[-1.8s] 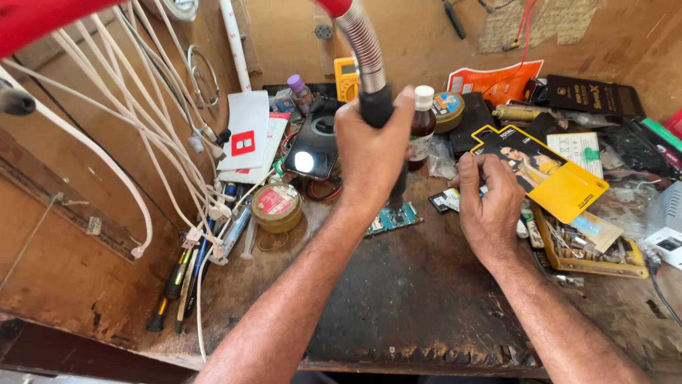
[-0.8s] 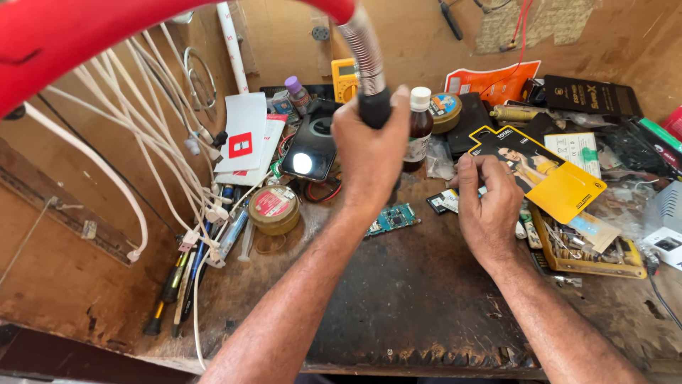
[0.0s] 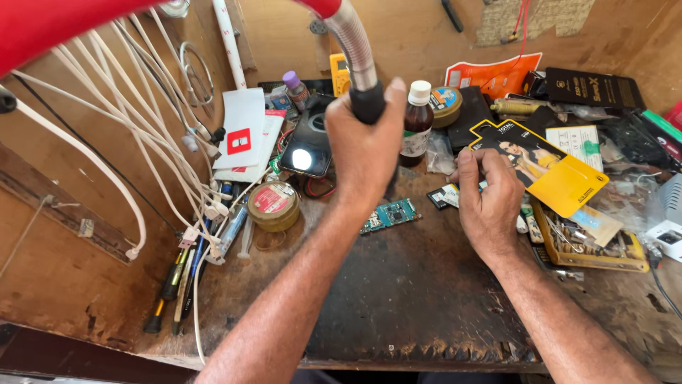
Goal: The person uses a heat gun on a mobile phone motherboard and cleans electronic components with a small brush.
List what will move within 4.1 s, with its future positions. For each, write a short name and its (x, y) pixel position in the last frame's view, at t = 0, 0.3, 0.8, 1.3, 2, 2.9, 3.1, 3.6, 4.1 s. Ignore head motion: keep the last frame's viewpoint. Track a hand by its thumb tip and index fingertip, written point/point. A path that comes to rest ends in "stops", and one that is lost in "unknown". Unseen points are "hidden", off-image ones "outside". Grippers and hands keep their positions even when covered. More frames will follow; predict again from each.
hot air gun with black handle and red hose: (368, 106) (360, 103) (366, 105) (380, 109) (377, 109) (394, 99) (396, 95) (388, 95) (384, 105)
left hand: (400, 81)/(396, 121) (395, 90)/(393, 126) (396, 87)/(394, 128) (413, 89)/(410, 124) (418, 91)/(416, 121) (426, 81)/(424, 110) (426, 78)/(422, 104) (414, 78)/(417, 97) (414, 84)/(414, 110)

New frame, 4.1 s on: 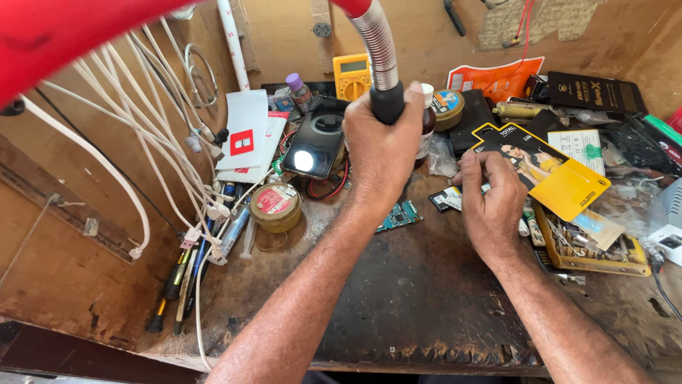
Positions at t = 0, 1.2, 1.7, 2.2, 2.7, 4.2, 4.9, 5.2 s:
hot air gun with black handle and red hose: (387, 106) (379, 110) (387, 110) (373, 106) (383, 110) (384, 109) (373, 105) (377, 105)
left hand: (416, 86)/(416, 112) (415, 88)/(412, 121) (427, 90)/(423, 126) (403, 87)/(401, 119) (414, 93)/(412, 118) stops

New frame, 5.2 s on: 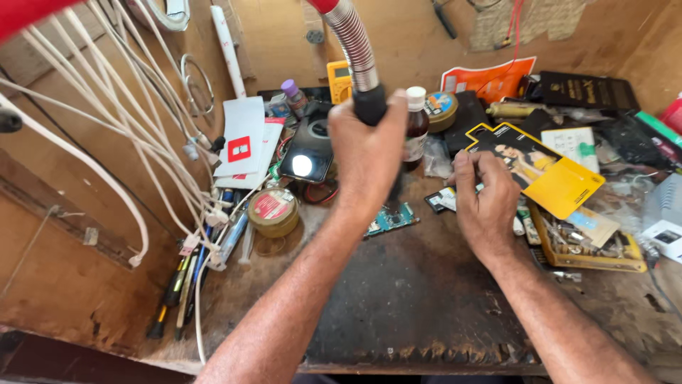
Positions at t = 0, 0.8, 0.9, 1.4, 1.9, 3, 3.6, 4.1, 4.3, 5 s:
hot air gun with black handle and red hose: (370, 108) (362, 111) (375, 116) (375, 118) (366, 117) (363, 113) (363, 117) (365, 112) (381, 116) (388, 115)
left hand: (408, 86)/(406, 116) (397, 92)/(394, 129) (401, 98)/(394, 133) (409, 99)/(402, 133) (400, 94)/(397, 131) (397, 94)/(393, 130) (397, 97)/(396, 131) (401, 91)/(394, 129) (408, 96)/(404, 126) (412, 103)/(410, 135)

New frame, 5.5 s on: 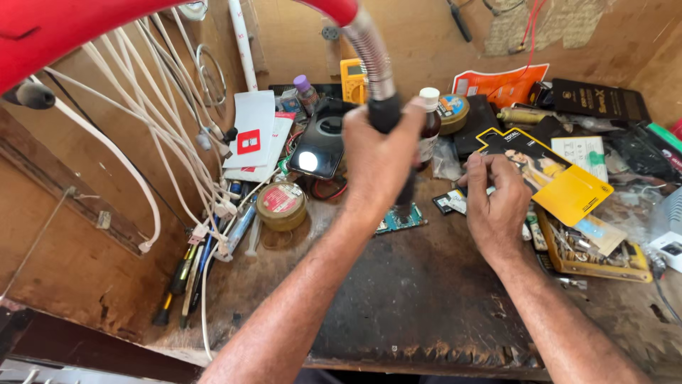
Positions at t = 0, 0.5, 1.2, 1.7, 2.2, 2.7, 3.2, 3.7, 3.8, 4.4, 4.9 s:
hot air gun with black handle and red hose: (385, 115) (371, 112) (385, 113) (388, 117) (379, 119) (385, 114) (369, 105) (381, 111) (374, 120) stops
left hand: (424, 96)/(422, 128) (410, 92)/(404, 131) (414, 92)/(402, 130) (422, 95)/(412, 130) (409, 96)/(404, 130) (429, 91)/(424, 126) (409, 86)/(406, 122) (415, 88)/(412, 124) (416, 98)/(413, 134) (413, 96)/(410, 130) (416, 99)/(407, 135)

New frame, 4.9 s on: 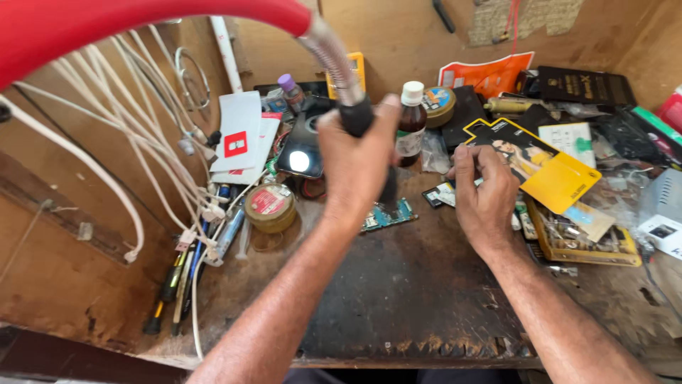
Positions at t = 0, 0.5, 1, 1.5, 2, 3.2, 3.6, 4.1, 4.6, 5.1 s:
hot air gun with black handle and red hose: (356, 118) (341, 108) (347, 107) (356, 116) (347, 115) (353, 121) (350, 108) (361, 115) (333, 121) (311, 117)
left hand: (393, 94)/(386, 131) (378, 88)/(380, 123) (380, 82)/(380, 120) (388, 90)/(383, 126) (387, 89)/(384, 128) (384, 91)/(382, 123) (384, 84)/(384, 122) (392, 91)/(387, 128) (364, 95)/(362, 125) (342, 92)/(348, 122)

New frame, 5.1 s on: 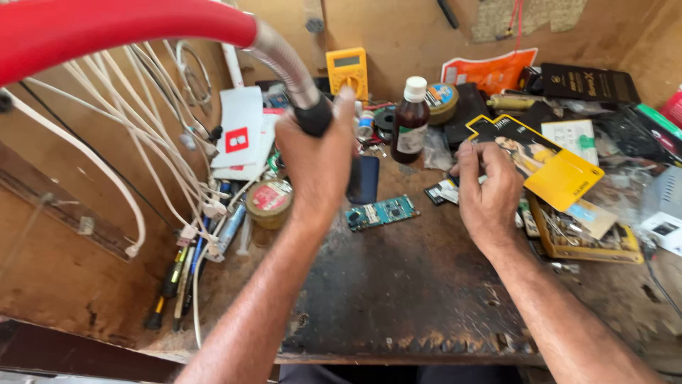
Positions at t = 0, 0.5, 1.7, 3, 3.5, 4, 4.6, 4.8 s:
hot air gun with black handle and red hose: (314, 118) (315, 117) (316, 116) (364, 110) (354, 106) (341, 108) (353, 117) (347, 113)
left hand: (346, 94)/(351, 124) (348, 94)/(353, 115) (353, 98)/(357, 124) (407, 91)/(403, 128) (395, 88)/(394, 129) (383, 88)/(382, 117) (394, 95)/(392, 131) (386, 97)/(386, 131)

